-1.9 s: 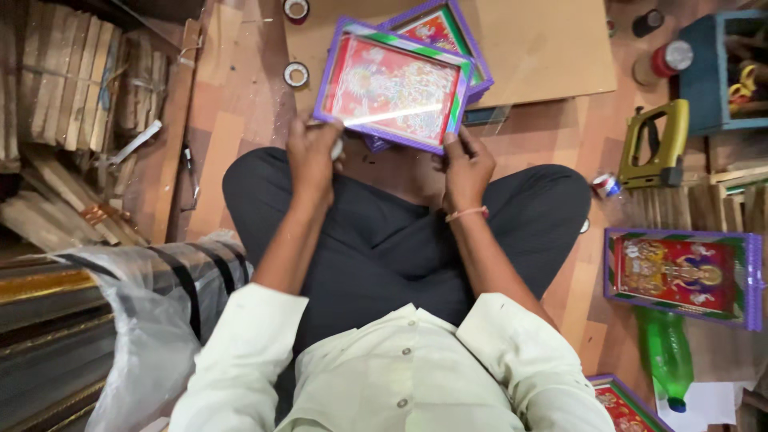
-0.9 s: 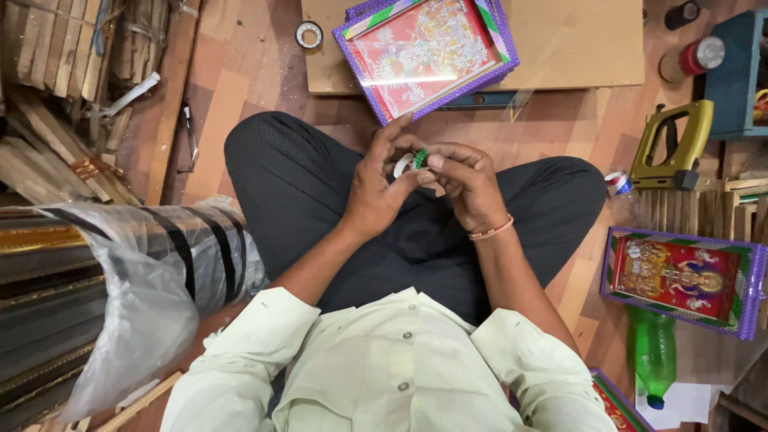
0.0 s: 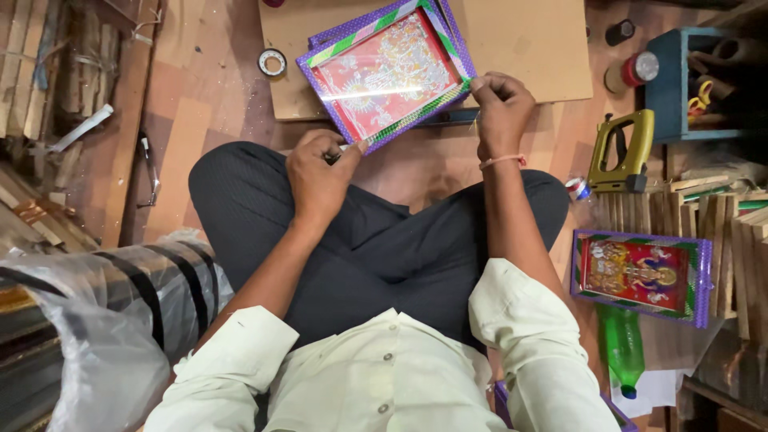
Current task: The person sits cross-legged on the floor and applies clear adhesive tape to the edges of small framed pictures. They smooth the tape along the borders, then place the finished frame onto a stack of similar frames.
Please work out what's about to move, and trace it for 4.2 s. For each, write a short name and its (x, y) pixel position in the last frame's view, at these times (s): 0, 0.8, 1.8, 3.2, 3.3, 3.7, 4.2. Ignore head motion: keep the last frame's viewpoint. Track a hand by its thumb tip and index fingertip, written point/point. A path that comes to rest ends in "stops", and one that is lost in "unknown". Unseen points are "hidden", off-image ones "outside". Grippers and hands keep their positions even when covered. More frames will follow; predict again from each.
small clear glass strip: (481, 121) (481, 121) (481, 121) (481, 121) (481, 121) (442, 136) (386, 158)
left hand: (361, 146)/(340, 158) (361, 143)/(345, 142) (359, 143)/(346, 144) (359, 143)/(350, 147) (361, 143)/(351, 145) (361, 140)/(347, 139) (355, 140)/(348, 138)
right hand: (473, 83)/(474, 86) (470, 79)/(471, 83) (468, 76)/(472, 72) (374, 139)/(424, 116) (420, 114)/(459, 105) (491, 101)/(489, 100) (386, 160)/(389, 122)

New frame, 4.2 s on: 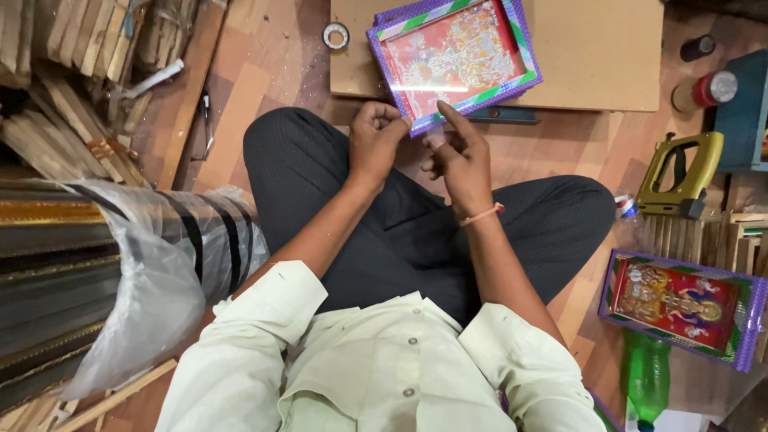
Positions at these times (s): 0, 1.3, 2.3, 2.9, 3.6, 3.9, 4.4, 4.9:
purple picture frame with green striped border: (454, 60) (457, 56) (442, 55) (433, 57) stops
small roll of green striped tape: hidden hidden (423, 172) (425, 165) (395, 139) stops
small clear glass strip: (434, 140) (561, 80) (538, 117) stops
left hand: (407, 119)/(400, 116) (392, 56)/(371, 21) (439, 179)/(420, 121) (443, 172)/(431, 153) (423, 134)/(402, 144) (426, 131)/(407, 130) stops
right hand: (434, 142)/(444, 104) (561, 86)/(587, 69) (497, 130)/(497, 120) (451, 159)/(446, 157) (508, 99)/(507, 102) (509, 97)/(508, 101) (506, 98)/(507, 100) (503, 99)/(508, 94)

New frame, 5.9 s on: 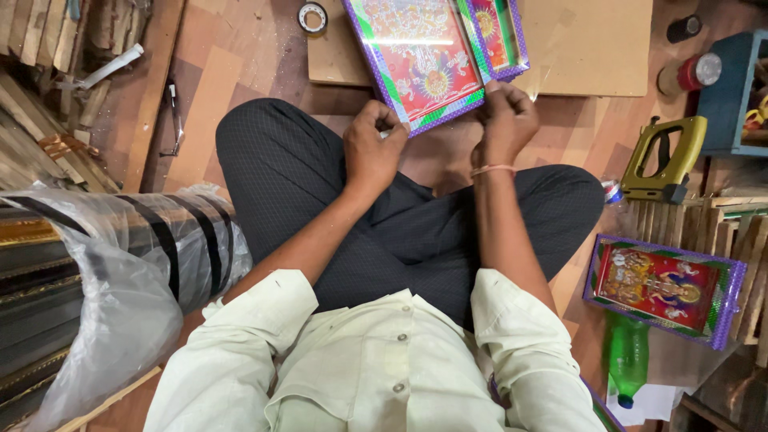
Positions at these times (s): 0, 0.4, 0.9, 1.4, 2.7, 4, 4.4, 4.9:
purple picture frame with green striped border: (418, 46) (418, 46) (418, 46) (418, 46) (418, 46) (418, 46) (445, 54) (625, 22)
small clear glass strip: (528, 106) (528, 106) (481, 120) (426, 137) (412, 137) hidden (529, 106) (529, 106)
left hand: (404, 123)/(393, 124) (404, 121)/(392, 123) (407, 122)/(391, 118) (399, 123)/(390, 116) (395, 126)/(391, 116) (410, 122)/(399, 135) (425, 136)/(416, 142) (382, 112)/(386, 108)
right hand: (487, 84)/(501, 82) (446, 112)/(486, 103) (531, 88)/(532, 89) (425, 139)/(435, 106) (409, 136)/(415, 107) (551, 87)/(565, 76) (475, 110)/(461, 109) (649, 71)/(651, 54)

